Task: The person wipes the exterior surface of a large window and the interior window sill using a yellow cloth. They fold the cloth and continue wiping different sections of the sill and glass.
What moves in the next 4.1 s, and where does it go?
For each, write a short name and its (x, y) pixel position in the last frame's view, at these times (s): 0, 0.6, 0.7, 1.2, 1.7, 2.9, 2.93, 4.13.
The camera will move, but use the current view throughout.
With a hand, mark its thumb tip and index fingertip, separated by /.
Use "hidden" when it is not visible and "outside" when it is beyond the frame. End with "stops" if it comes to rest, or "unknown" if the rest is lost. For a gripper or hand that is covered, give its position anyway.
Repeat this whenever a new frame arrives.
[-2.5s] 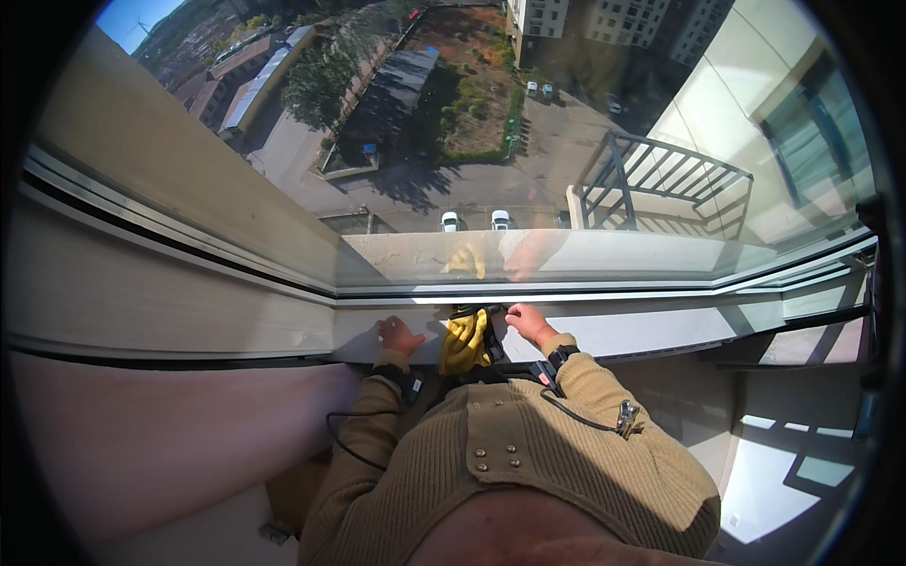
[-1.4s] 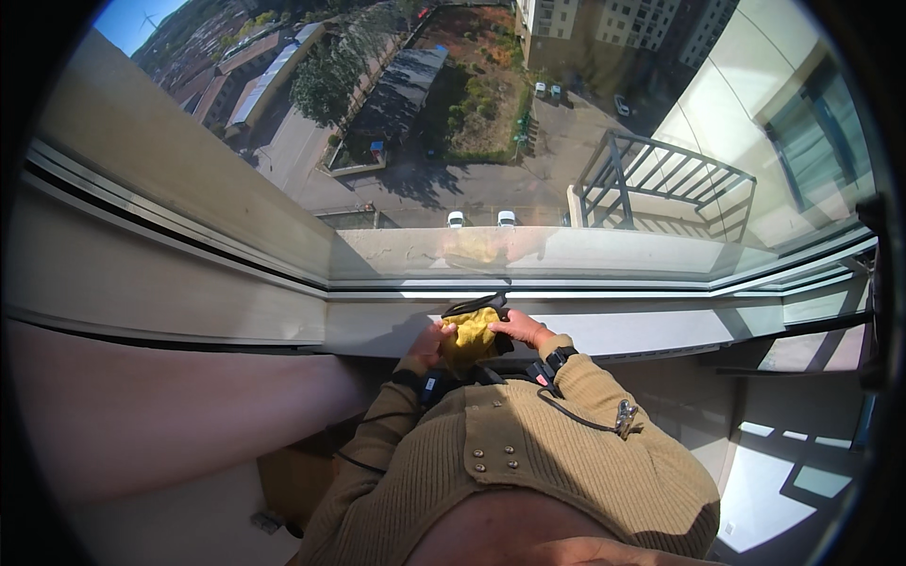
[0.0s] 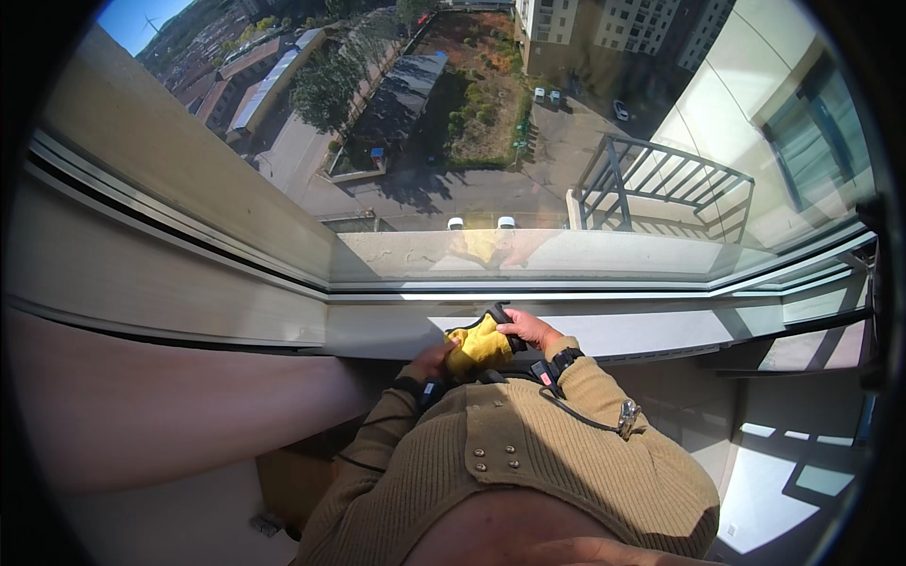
yellow cloth with black trim: (478, 342) (479, 339) (480, 343) (476, 337) (473, 319) (485, 336) stops
left hand: (454, 339)/(463, 344) (452, 338)/(458, 346) (458, 341)/(462, 349) (453, 334)/(452, 333) (447, 321)/(454, 314) (468, 323)/(471, 317) (468, 323)/(471, 317) (418, 359)/(420, 357)
right hand: (496, 328)/(489, 321) (500, 332)/(496, 332) (499, 334)/(496, 335) (499, 330)/(495, 326) (505, 319)/(496, 312) (482, 323)/(482, 311) (483, 321)/(483, 311) (561, 352)/(564, 347)

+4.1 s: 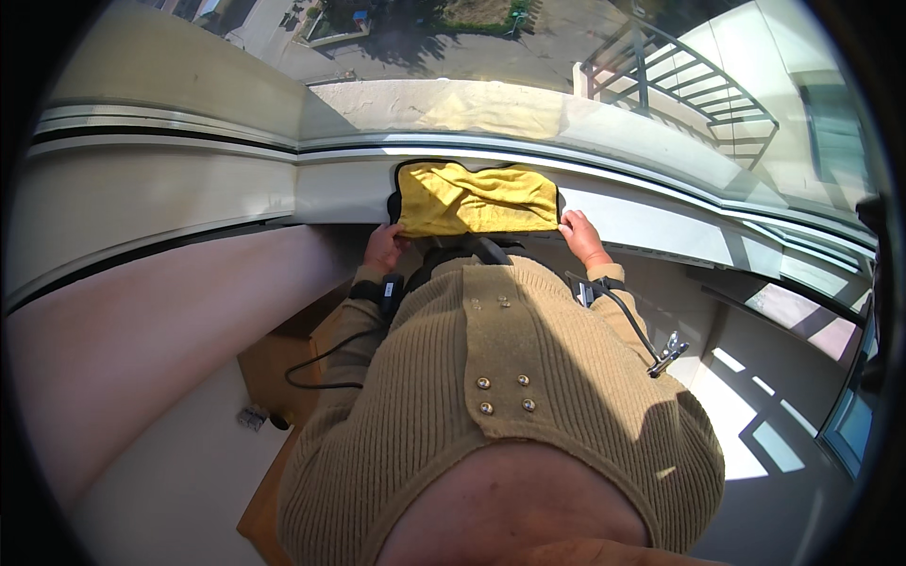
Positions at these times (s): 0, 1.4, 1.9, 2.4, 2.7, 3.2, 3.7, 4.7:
yellow cloth with black trim: (476, 200) (459, 195) (483, 205) (490, 207) (486, 187) (481, 177) (490, 172) (495, 216)
left hand: (399, 222)/(401, 220) (423, 172)/(435, 169) (470, 182)/(482, 168) (470, 194)/(484, 179) (436, 186)/(443, 166) (434, 171)/(449, 169) (436, 161)/(443, 151) (475, 179)/(483, 178)
right hand: (560, 228)/(563, 224) (498, 187)/(495, 183) (485, 181)/(478, 161) (492, 181)/(492, 165) (512, 169)/(524, 157) (528, 160)/(539, 153) (544, 156)/(553, 152) (479, 204)/(489, 168)

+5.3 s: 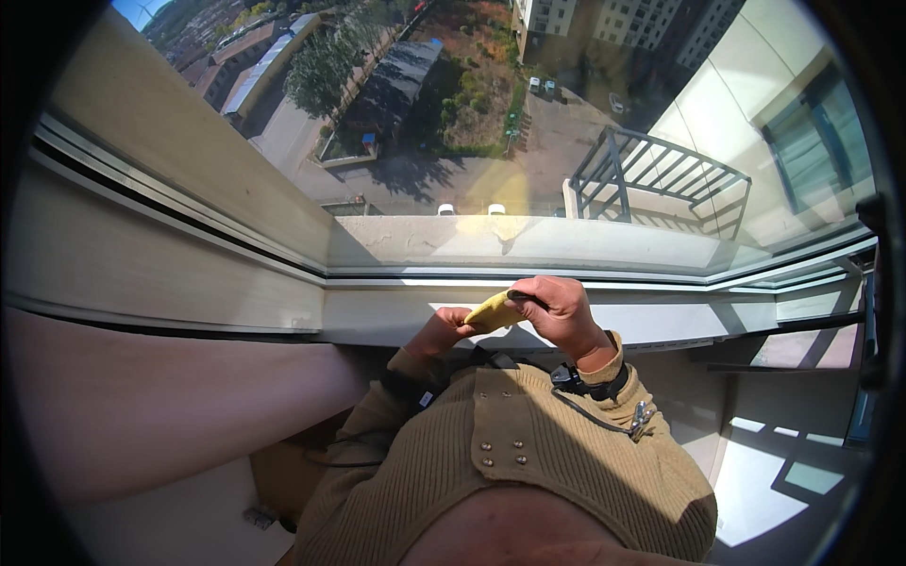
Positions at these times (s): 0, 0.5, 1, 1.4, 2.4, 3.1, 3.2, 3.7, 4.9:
yellow cloth with black trim: (494, 313) (511, 308) (509, 287) (496, 305) (499, 298) (492, 295) (490, 294) (488, 312) (481, 319)
left hand: (478, 331)/(486, 323) (458, 324)/(461, 320) (417, 293)/(424, 299) (445, 286)/(450, 289) (489, 280)/(493, 273) (489, 280)/(486, 279) (482, 284)/(482, 281) (463, 320)/(469, 314) (443, 304)/(436, 303)
right hand: (514, 306)/(512, 293) (540, 294)/(546, 281) (588, 248)/(586, 244) (547, 269)/(538, 267) (508, 289)/(507, 272) (493, 311)/(490, 282) (495, 314)/(489, 284) (506, 325)/(500, 307) (519, 310)/(525, 304)

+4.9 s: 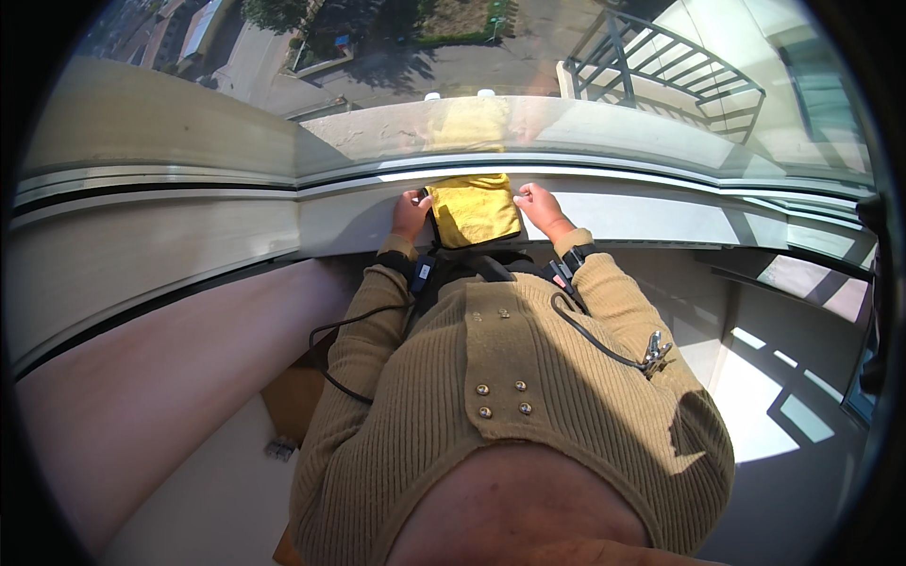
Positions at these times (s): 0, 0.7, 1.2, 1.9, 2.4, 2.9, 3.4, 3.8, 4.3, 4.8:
yellow cloth with black trim: (473, 209) (464, 217) (465, 216) (462, 211) (469, 210) (469, 211) (481, 205) (547, 206) (577, 197) (603, 195)
left hand: (429, 196)/(422, 196) (429, 204)/(415, 197) (470, 245)/(460, 202) (472, 242)/(451, 195) (476, 242)/(459, 194) (477, 240)/(461, 193) (486, 238)/(472, 188) (543, 238)/(537, 185) (572, 225)/(575, 174) (595, 221)/(608, 175)
right hand: (515, 198)/(521, 191) (496, 207)/(508, 205) (533, 214)/(536, 213) (553, 213)/(551, 217) (586, 233)/(584, 236) (574, 267)/(572, 270) (578, 271)/(575, 275) (617, 285)/(613, 288) (630, 311)/(625, 309) (590, 366)/(584, 366)

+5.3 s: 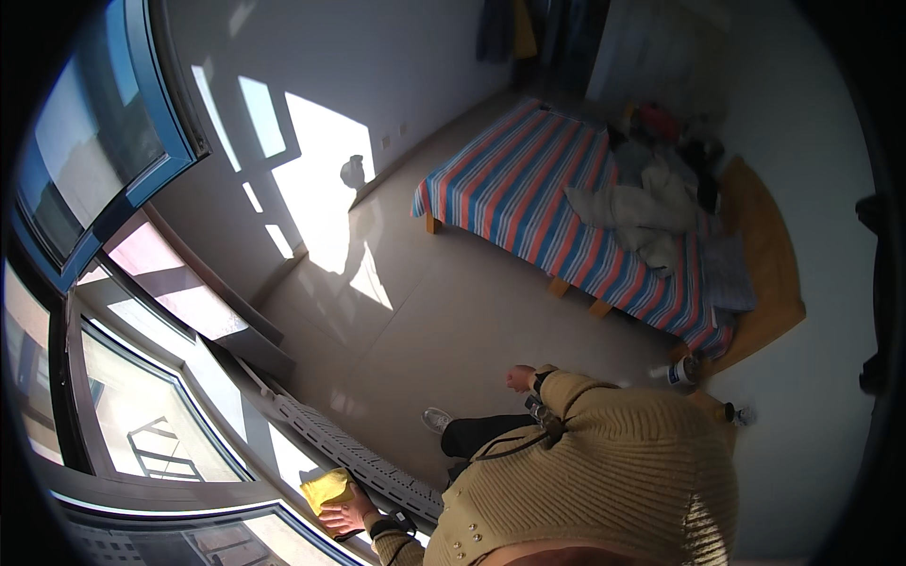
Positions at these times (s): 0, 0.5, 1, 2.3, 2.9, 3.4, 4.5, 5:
yellow cloth with black trim: (330, 495) (293, 476) (278, 467) (235, 397) (223, 384) (215, 373) (282, 444) (277, 440)
left hand: (352, 486)/(318, 508) (311, 465)/(283, 491) (296, 457)/(268, 480) (254, 392)/(222, 404) unknown
right hand: (507, 385)/(511, 389) (466, 357)/(474, 359) (468, 355)/(474, 360) (442, 357)/(444, 359) (401, 323)/(406, 327) (402, 331)/(408, 335) (349, 332)/(354, 332) (299, 387)/(297, 386)

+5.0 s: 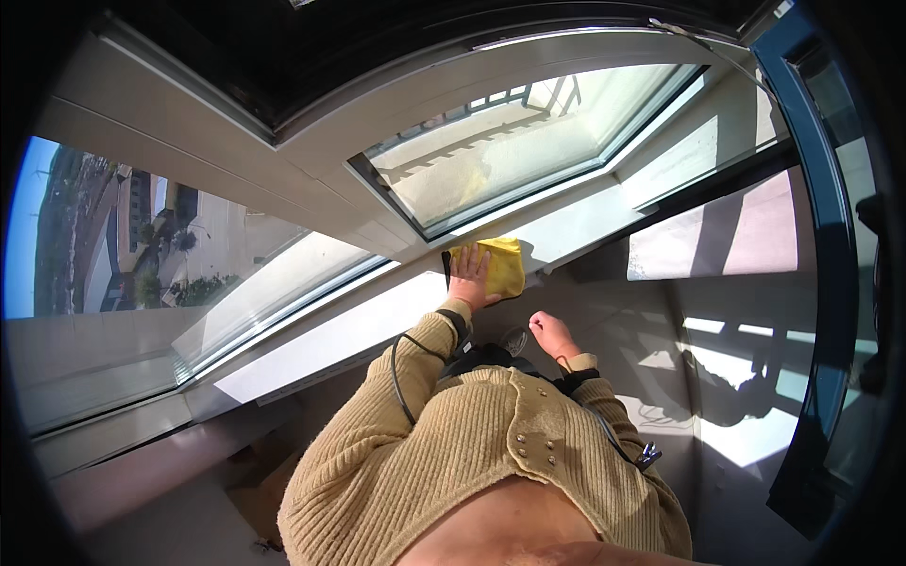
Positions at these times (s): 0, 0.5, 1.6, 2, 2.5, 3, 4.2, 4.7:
yellow cloth with black trim: (488, 267) (492, 263) (615, 211) (611, 209) (565, 226) (494, 249) (594, 216) (522, 240)
left hand: (498, 299)/(486, 253) (455, 316)/(453, 278) (434, 311)/(391, 287) stops
right hand: (532, 325)/(534, 322) (472, 299)/(463, 271) (603, 220)/(604, 197) (601, 213)/(604, 187) (551, 242)/(542, 215) (475, 278)/(458, 253) (582, 227)/(583, 200) (504, 271)/(494, 239)

